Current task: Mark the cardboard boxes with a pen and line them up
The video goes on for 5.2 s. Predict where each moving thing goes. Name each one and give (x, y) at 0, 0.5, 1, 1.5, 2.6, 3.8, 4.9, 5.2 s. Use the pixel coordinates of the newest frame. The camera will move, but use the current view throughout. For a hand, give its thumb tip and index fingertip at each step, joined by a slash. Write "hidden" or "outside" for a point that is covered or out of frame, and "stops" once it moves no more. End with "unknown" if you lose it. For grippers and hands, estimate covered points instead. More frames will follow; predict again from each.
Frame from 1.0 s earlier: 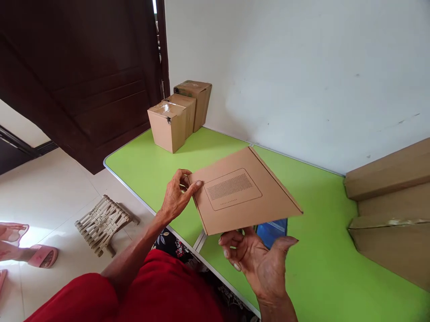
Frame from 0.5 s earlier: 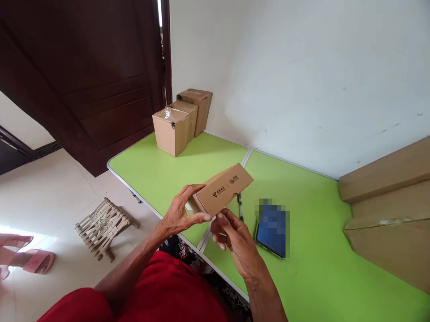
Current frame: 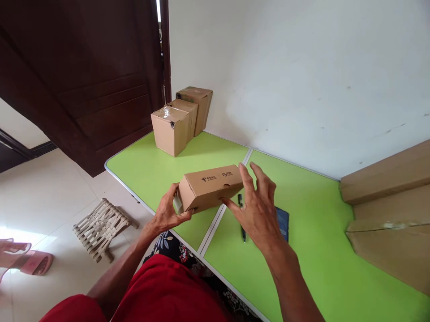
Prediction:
flat printed cardboard box: (211, 188) (204, 228) (213, 279) (204, 292) (214, 226) (234, 210) stops
black and clear pen: (242, 217) (242, 217) (242, 217) (242, 217) (248, 207) (280, 170) (273, 175) (273, 178)
left hand: (190, 209)/(186, 187) (167, 176)/(184, 172) (206, 234)/(209, 220) (206, 245)/(211, 231) (208, 193)/(204, 193) (229, 174)/(229, 179) stops
right hand: (225, 190)/(239, 165) (225, 224)/(220, 216) (236, 261)/(254, 249) (220, 244)/(222, 237) (246, 226)/(246, 226) (252, 182)/(247, 184) (249, 185)/(245, 191) (254, 187)/(251, 192)

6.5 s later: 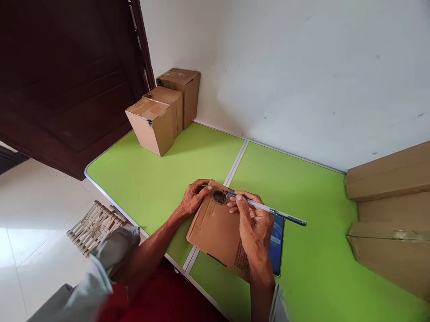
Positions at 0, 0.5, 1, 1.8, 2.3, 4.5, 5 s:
flat printed cardboard box: (218, 228) (218, 230) (223, 232) (196, 235) (198, 230) (201, 235) (201, 235)
black and clear pen: (265, 208) (266, 211) (293, 202) (241, 192) (248, 209) (247, 214) (247, 214)
left hand: (212, 185)/(215, 185) (211, 186)/(214, 185) (210, 187)/(214, 187) (192, 197)/(188, 182) (196, 200)/(190, 184) unknown
right hand: (237, 192)/(233, 194) (239, 195)/(235, 197) (269, 196)/(263, 213) (228, 197)/(237, 209) (239, 220)/(236, 225) (248, 320)/outside (263, 244)/(280, 248)

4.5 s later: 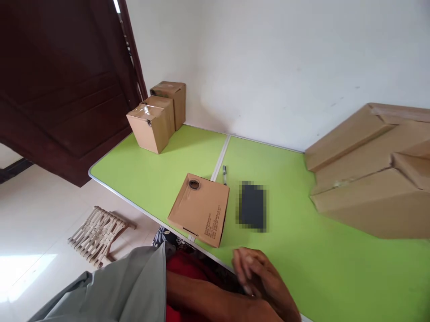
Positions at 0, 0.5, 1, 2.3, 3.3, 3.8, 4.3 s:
flat printed cardboard box: (199, 209) (199, 209) (199, 209) (217, 232) (241, 237) (242, 236) (201, 215)
smartphone: (252, 206) (252, 206) (252, 206) (256, 205) (226, 235) (225, 238) (278, 230)
right hand: (243, 254)/(248, 279) (249, 205)/(262, 210) (240, 200)/(262, 205) (242, 204)/(258, 208) (254, 229)/(214, 219) (253, 235)/(212, 226) (302, 226)/(266, 218)

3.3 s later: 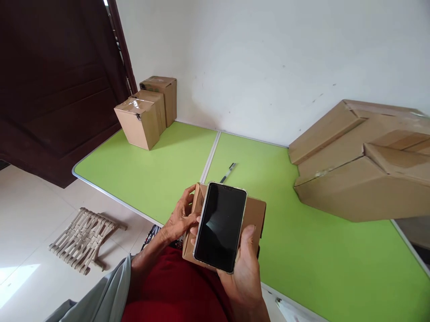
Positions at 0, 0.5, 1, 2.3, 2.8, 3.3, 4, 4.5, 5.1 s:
flat printed cardboard box: (235, 228) (236, 227) (194, 210) outside (417, 211) hidden hidden (381, 214) (381, 214)
taped cardboard box with a marked corner: (137, 123) (137, 123) (137, 123) (137, 123) (137, 123) (137, 123) (166, 138) (182, 202) (196, 241)
smartphone: (220, 227) (219, 230) (269, 220) (247, 208) stops
left hand: (205, 213)/(200, 185) (201, 215)/(197, 186) (179, 192)/(175, 182) (388, 241)/(354, 185) (398, 229)/(340, 184) (162, 126)/(144, 124) (133, 135)/(150, 144) (157, 181)/(162, 182) (175, 196)/(186, 199)
right hand: (248, 219)/(208, 212) (247, 225)/(207, 219) (292, 213)/(257, 209) (416, 258)/(412, 252) unknown

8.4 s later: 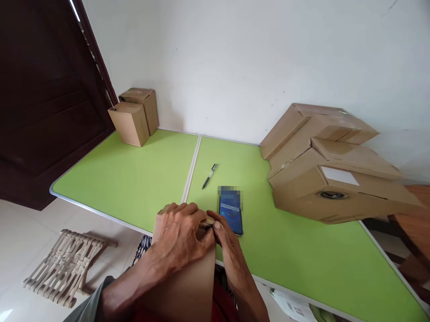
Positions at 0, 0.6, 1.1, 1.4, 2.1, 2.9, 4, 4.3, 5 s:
taped cardboard box with a marked corner: (185, 268) (180, 275) (181, 272) (180, 271) (182, 276) (180, 272) (179, 270) (179, 269) (174, 267)
black and clear pen: (210, 176) (210, 176) (212, 173) (208, 172) (261, 250) (265, 199) (206, 190) stops
smartphone: (230, 211) (230, 211) (230, 211) (230, 211) (230, 211) (230, 211) (228, 206) (229, 213) (214, 252)
left hand: (209, 226)/(207, 227) (202, 234)/(207, 224) (202, 231)/(208, 219) (201, 242)/(208, 219) (202, 242)/(203, 217) (202, 242)/(206, 218) (198, 236)/(200, 214) (198, 237)/(200, 214) (180, 234)/(193, 215)
right hand: (217, 221)/(208, 212) (212, 226)/(204, 214) (202, 179)/(206, 183) (206, 183)/(206, 187) (218, 231)/(217, 228) (226, 200)/(227, 206) (218, 218)/(241, 216) (222, 216)/(226, 216) (244, 252)/(198, 250)

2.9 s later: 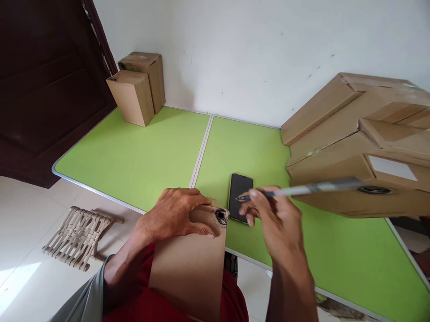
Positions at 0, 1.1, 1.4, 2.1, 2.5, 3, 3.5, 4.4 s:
taped cardboard box with a marked corner: (189, 261) (187, 258) (187, 258) (183, 259) (184, 261) (191, 257) (188, 245) outside
black and clear pen: (296, 191) (216, 176) stops
smartphone: (241, 197) (240, 193) (242, 201) (234, 253) (244, 259) (265, 203) (236, 184) (259, 195)
left hand: (212, 232)/(217, 207) (208, 225)/(210, 202) (208, 227)/(211, 202) (190, 226)/(205, 204) (194, 221)/(203, 203) (193, 205)/(197, 199) (176, 206)/(168, 178) outside/(313, 178)
right hand: (243, 189)/(243, 195) (227, 204)/(251, 204) (234, 204)/(236, 203) (266, 250)/(210, 244) (272, 258)/(217, 248) (283, 203)/(254, 203) (242, 183)/(238, 192) unknown

